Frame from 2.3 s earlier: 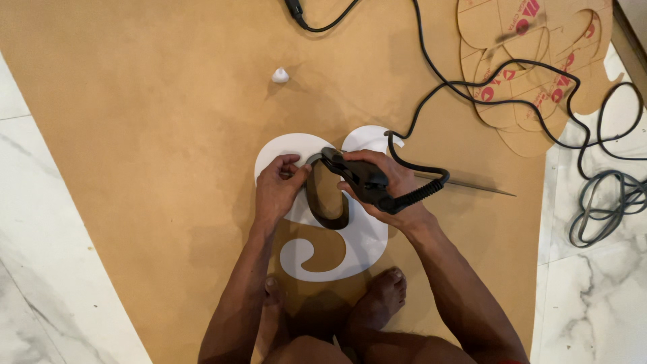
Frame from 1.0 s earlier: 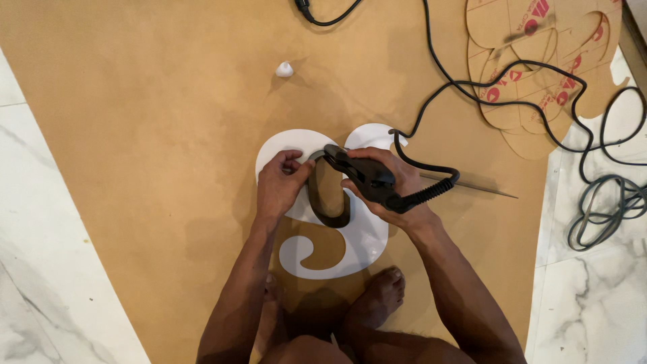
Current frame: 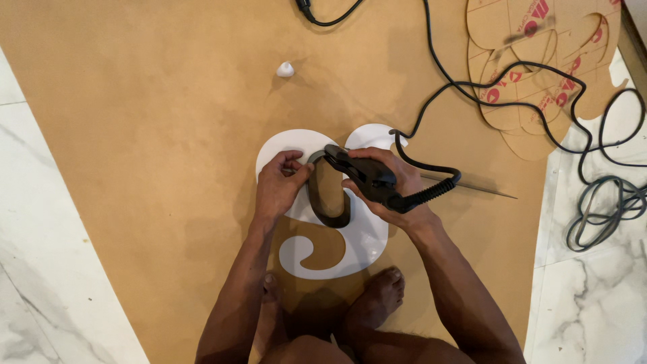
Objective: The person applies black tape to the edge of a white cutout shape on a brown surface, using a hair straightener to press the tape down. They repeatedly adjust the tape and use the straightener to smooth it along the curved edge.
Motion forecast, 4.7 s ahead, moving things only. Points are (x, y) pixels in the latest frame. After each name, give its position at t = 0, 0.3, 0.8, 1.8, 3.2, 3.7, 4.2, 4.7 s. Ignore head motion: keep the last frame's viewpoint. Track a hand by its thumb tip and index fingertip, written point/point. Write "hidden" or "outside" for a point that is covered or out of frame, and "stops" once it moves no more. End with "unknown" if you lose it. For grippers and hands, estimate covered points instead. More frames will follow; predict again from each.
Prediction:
black hair straightener: (367, 174) (368, 174) (367, 174) (365, 175) (371, 180) (377, 182) stops
right hand: (346, 180)/(355, 150) (346, 181)/(356, 151) (345, 179)/(354, 147) (342, 178)/(351, 148) (346, 188)/(361, 156) (355, 185)/(373, 161) stops

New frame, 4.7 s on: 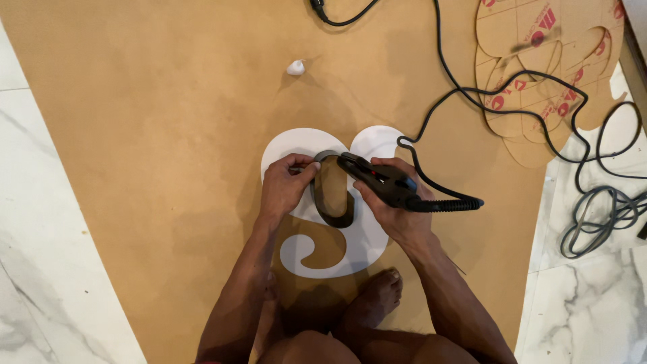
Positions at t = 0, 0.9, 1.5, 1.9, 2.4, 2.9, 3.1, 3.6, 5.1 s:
black hair straightener: (384, 181) (381, 192) (380, 192) (380, 192) (379, 194) (378, 193) (379, 192) stops
left hand: (318, 166)/(313, 163) (318, 166)/(312, 163) (318, 166)/(312, 161) (325, 172)/(310, 141) (318, 160)/(319, 125) (319, 150)/(323, 123) (318, 149)/(323, 124) (319, 167)/(315, 133) (324, 159)/(317, 138)

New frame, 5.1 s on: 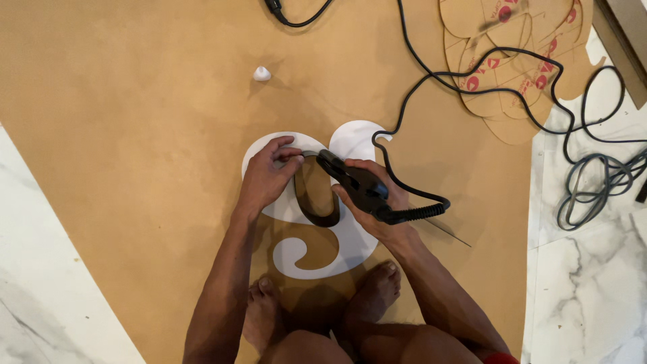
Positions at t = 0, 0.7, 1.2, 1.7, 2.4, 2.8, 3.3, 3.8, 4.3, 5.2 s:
black hair straightener: (358, 184) (360, 183) (359, 184) (359, 185) (360, 185) (360, 184) (359, 183) (360, 183) (412, 163) (374, 34)
left hand: (303, 161)/(295, 140) (308, 158)/(308, 134) (305, 158)/(305, 134) (304, 158)/(306, 137) (308, 157)/(307, 136) (304, 156)/(304, 137) (300, 160)/(300, 139) (301, 162)/(300, 139) (298, 162)/(298, 139) (291, 151)/(295, 137)
right hand: (338, 184)/(358, 163) (338, 185)/(356, 164) (338, 182)/(357, 163) (338, 182)/(357, 162) (339, 184)/(358, 163) (340, 184)/(358, 164) (338, 183)/(358, 162) (339, 182)/(358, 163) (365, 165)/(388, 143) (365, 147)/(368, 126)

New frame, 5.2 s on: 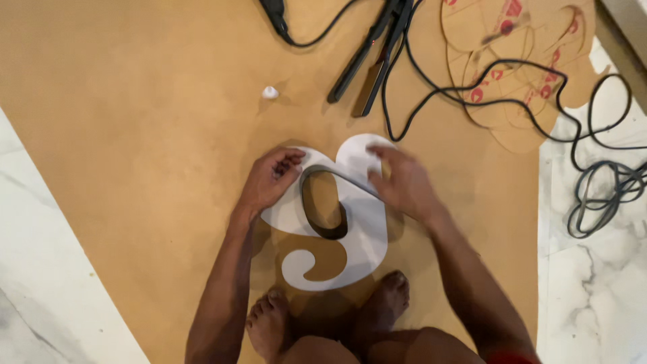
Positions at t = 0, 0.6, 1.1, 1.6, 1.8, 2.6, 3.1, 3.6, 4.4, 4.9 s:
black edging tape strip: (323, 168) (329, 169) (327, 169) (316, 170) stops
white letter-shaped cutout: (353, 233) (357, 232) (356, 234) (357, 226) (359, 217) stops
left hand: (300, 167)/(303, 154) (304, 193)/(301, 170) (301, 211)/(298, 174) (317, 238)/(285, 186) (320, 234)/(280, 191) (285, 179)/(279, 162) (288, 183)/(281, 163) stops
right hand: (372, 163)/(375, 142) (363, 195)/(361, 188) (356, 200)/(357, 192) (352, 190)/(349, 185) (349, 183)/(348, 182) (349, 178)/(343, 178) stops

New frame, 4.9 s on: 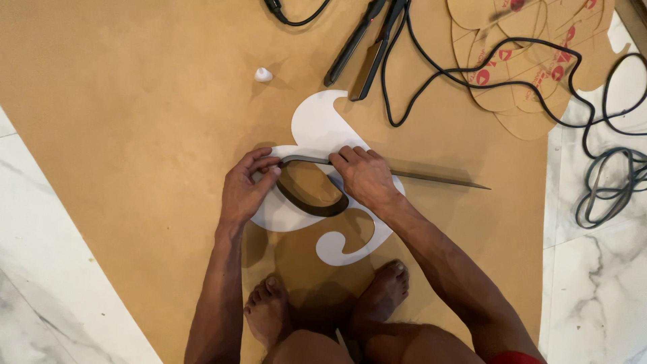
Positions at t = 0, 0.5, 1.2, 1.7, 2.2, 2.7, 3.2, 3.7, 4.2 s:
left hand: (279, 170)/(273, 149) (292, 182)/(262, 136) (274, 168)/(267, 128) (278, 182)/(245, 146) (272, 175)/(260, 155) (275, 175)/(260, 156) (276, 176)/(261, 156) (276, 176)/(260, 157) (291, 167)/(293, 156)

